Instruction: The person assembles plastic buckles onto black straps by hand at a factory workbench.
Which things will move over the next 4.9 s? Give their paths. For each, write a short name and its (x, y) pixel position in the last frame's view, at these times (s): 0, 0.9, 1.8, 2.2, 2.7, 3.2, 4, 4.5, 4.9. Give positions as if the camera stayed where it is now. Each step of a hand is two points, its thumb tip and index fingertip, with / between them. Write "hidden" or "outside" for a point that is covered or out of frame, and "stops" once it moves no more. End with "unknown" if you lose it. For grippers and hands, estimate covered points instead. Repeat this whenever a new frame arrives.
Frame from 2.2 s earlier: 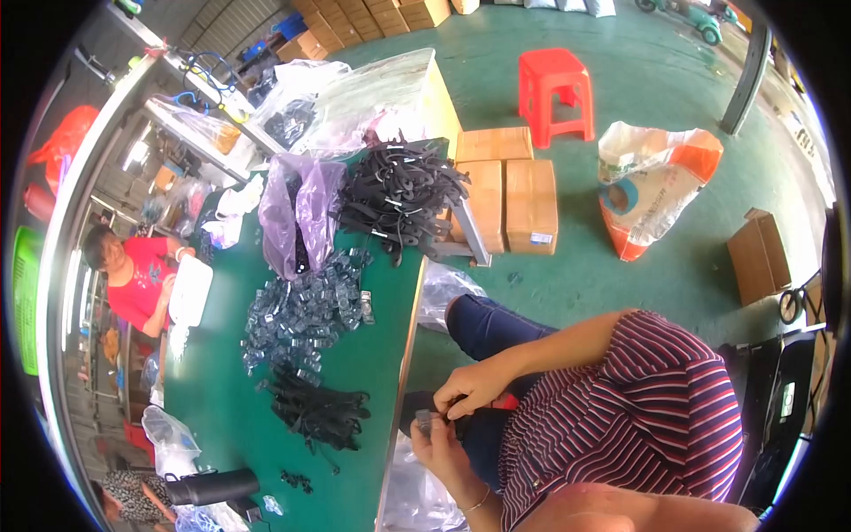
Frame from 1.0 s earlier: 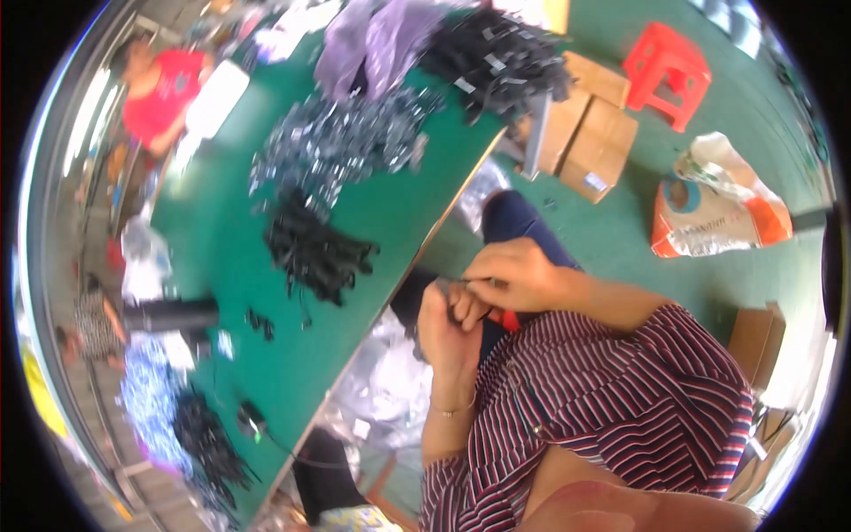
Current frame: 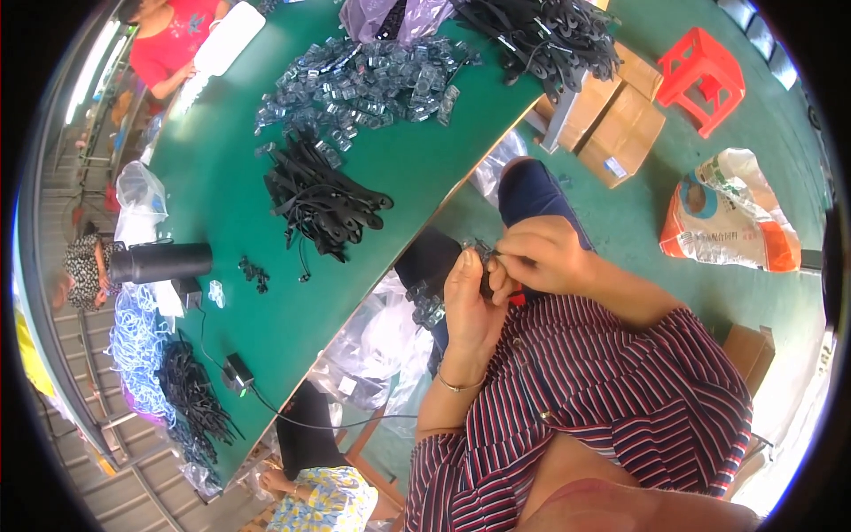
black strap with white lettering: (495, 257) (502, 261) (484, 274) (496, 257) (492, 268) (494, 299) (492, 268) (493, 265) (502, 266)
clear grey plastic buckle: (477, 250) (497, 264) hidden hidden hidden hidden hidden (477, 281) (484, 282)
left hand: (462, 250)/(490, 268) (486, 264)/(492, 256) (470, 277)/(468, 277) (478, 264)/(486, 258) (502, 284)/(499, 285) (477, 303)/(490, 297) (483, 284)/(494, 270) (464, 284)/(478, 286) (470, 284)/(482, 288)
right hand: (506, 251)/(507, 246) (506, 238)/(503, 248) (489, 288)/(480, 275) (492, 266)/(487, 252) (497, 280)/(515, 284) (496, 290)/(518, 302) (493, 281)/(484, 264) (494, 280)/(483, 263) (503, 281)/(489, 265)

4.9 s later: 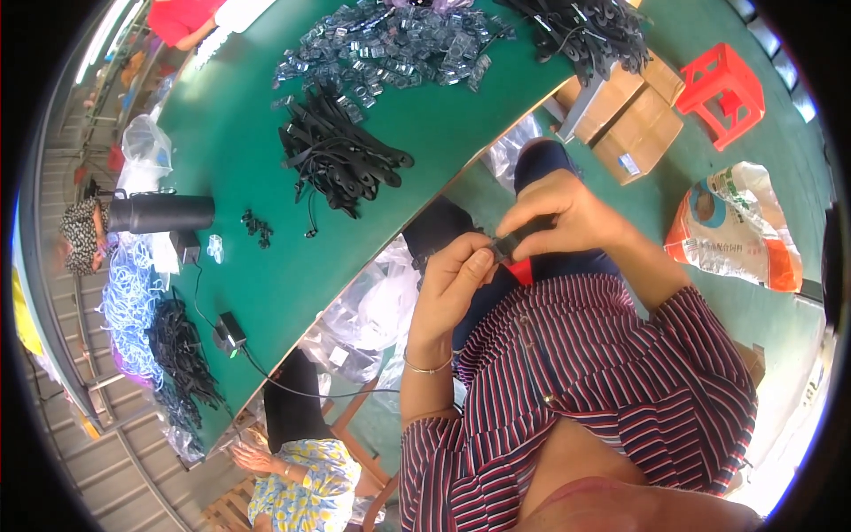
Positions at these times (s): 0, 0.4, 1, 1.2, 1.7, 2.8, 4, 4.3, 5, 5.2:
black strap with white lettering: (521, 234) (472, 250) (449, 272) (446, 270) (446, 270) hidden hidden hidden hidden hidden
clear grey plastic buckle: (501, 249) (486, 237) hidden hidden hidden hidden hidden hidden hidden hidden
plain black strap: hidden hidden hidden (288, 162) (277, 142) (472, 130) (568, 168) (536, 146) (526, 208) (522, 209)
black strap with white lettering: hidden hidden hidden hidden hidden (532, 31) (625, 117) (604, 132) hidden hidden
clear grey plastic buckle: hidden hidden hidden hidden hidden hidden (455, 79) (467, 142) (472, 211) (484, 211)
left hand: (487, 250)/(498, 256) (448, 285)/(444, 269) (363, 235)/(362, 227) (286, 166)/(279, 159) (246, 134)/(247, 130) (455, 103)/(492, 98) (476, 101)/(469, 93) (464, 152)/(479, 145) (448, 209)/(478, 206) (458, 210)/(486, 206)
right hand: (520, 250)/(509, 231) (504, 239)/(494, 219) (488, 268)/(471, 250) (494, 268)/(484, 258) (575, 76)/(572, 70) (554, 37)/(555, 35) (561, 132)/(528, 136) (540, 145)/(513, 140) (507, 208)/(490, 193) (505, 211)/(490, 195)

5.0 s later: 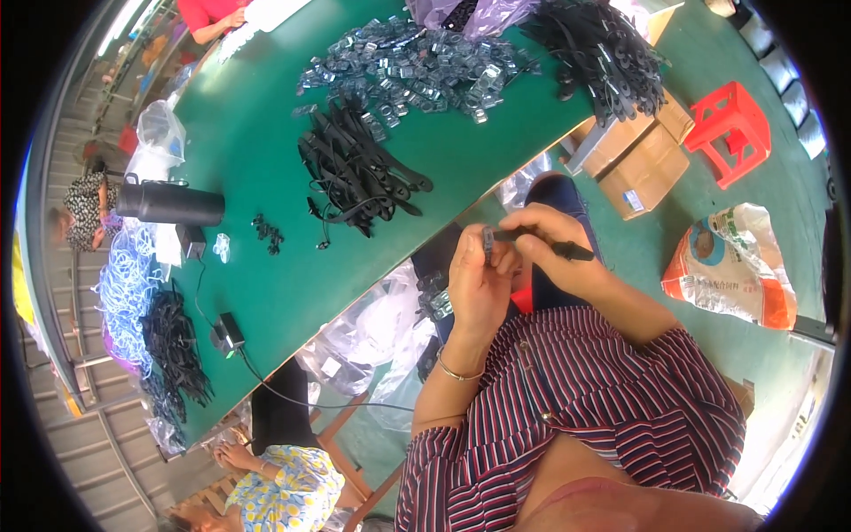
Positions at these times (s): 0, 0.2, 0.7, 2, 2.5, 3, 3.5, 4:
plain black strap: (539, 242) (535, 243) (541, 241) (504, 270) (502, 265) (498, 270) stops
clear grey plastic buckle: (488, 241) (499, 242) (502, 249) (492, 275) (489, 265) (487, 276) hidden hidden
left hand: (466, 237)/(494, 237) (475, 239)/(502, 237) (492, 257)/(492, 252) (481, 274)/(487, 275) (473, 267)/(475, 263) (474, 279)/(477, 280) (487, 280)/(477, 267) (500, 289)/(490, 287)
right hand: (521, 241)/(506, 225) (519, 243)/(506, 227) (523, 247)/(523, 254) (500, 279)/(494, 262) (496, 274)/(491, 254) (499, 280)/(492, 262) (496, 275)/(487, 262) (499, 276)/(510, 282)

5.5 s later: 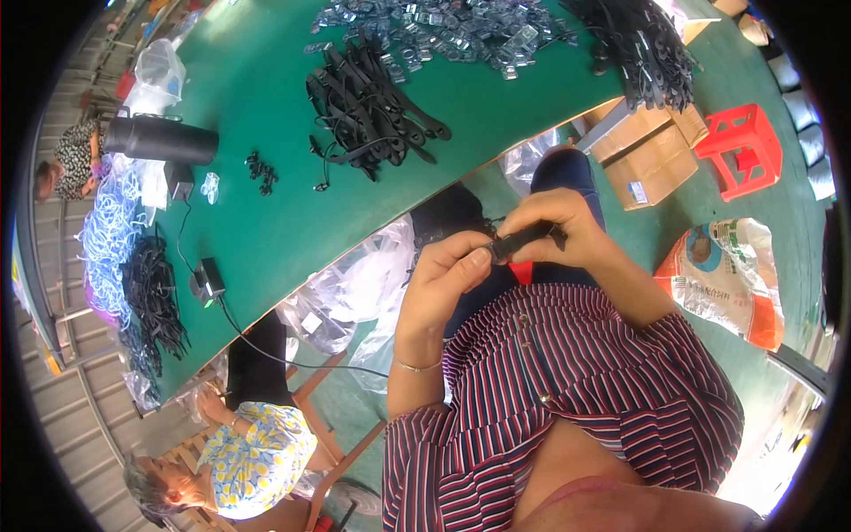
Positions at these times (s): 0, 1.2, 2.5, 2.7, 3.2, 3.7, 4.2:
plain black strap: (519, 239) (520, 208) (520, 227) (507, 224) (540, 233) (524, 239) (521, 244)
clear grey plastic buckle: hidden (476, 219) (502, 232) (499, 225) (508, 241) (500, 247) hidden
left hand: (484, 251)/(500, 253) (465, 222)/(482, 231) (495, 240)/(503, 239) (499, 239)/(496, 236) (498, 243)/(507, 231) (490, 248)/(492, 254) (503, 245)/(495, 236)
right hand: (514, 260)/(507, 230) (528, 219)/(521, 210) (516, 225)/(510, 221) (516, 230)/(521, 227) (516, 253)/(513, 228) (512, 258)/(506, 235) (509, 247)/(504, 230)

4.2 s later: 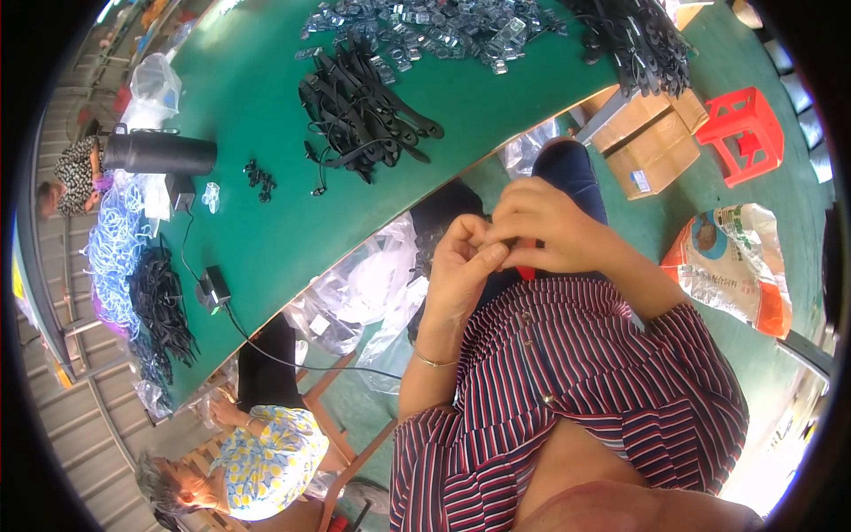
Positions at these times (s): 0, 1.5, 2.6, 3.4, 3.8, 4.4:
plain black strap: (511, 245) (502, 247) (451, 262) (482, 259) (482, 259) hidden
plain black strap: hidden hidden hidden (342, 152) (429, 134) (507, 118)
black strap with white lettering: hidden hidden hidden outside outside (582, 16)
left hand: (500, 244)/(491, 234) (479, 255)/(492, 259) (319, 148)/(311, 164) (287, 134)/(315, 123) (402, 110)/(433, 107) (485, 57)/(507, 55)
right hand: (505, 245)/(499, 228) (505, 259)/(494, 235) (496, 256)/(489, 247) (584, 28)/(580, 14) outside outside

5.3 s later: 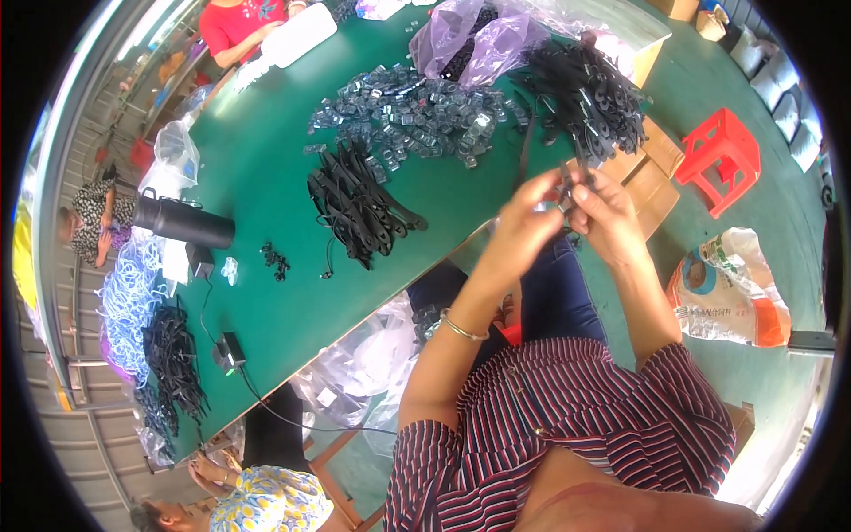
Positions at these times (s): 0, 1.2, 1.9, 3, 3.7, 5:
plain black strap: (577, 186) (525, 238) (540, 251) (524, 273) (520, 277) (513, 287)
black strap with white lettering: (566, 202) (516, 264) (527, 273) (514, 304) (506, 300) (504, 317)
clear grey plastic buckle: hidden (501, 265) (504, 273) (501, 292) (497, 301) hidden
left hand: (548, 201)/(549, 171) (481, 261)/(497, 265) (485, 264)/(507, 276) (493, 293)/(493, 292) (490, 298)/(497, 299) (508, 325)/(508, 328)
right hand: (577, 188)/(570, 180) (517, 271)/(510, 252) (527, 284)/(527, 263) (519, 285)/(511, 281) (508, 306)/(515, 293) (506, 312)/(513, 323)

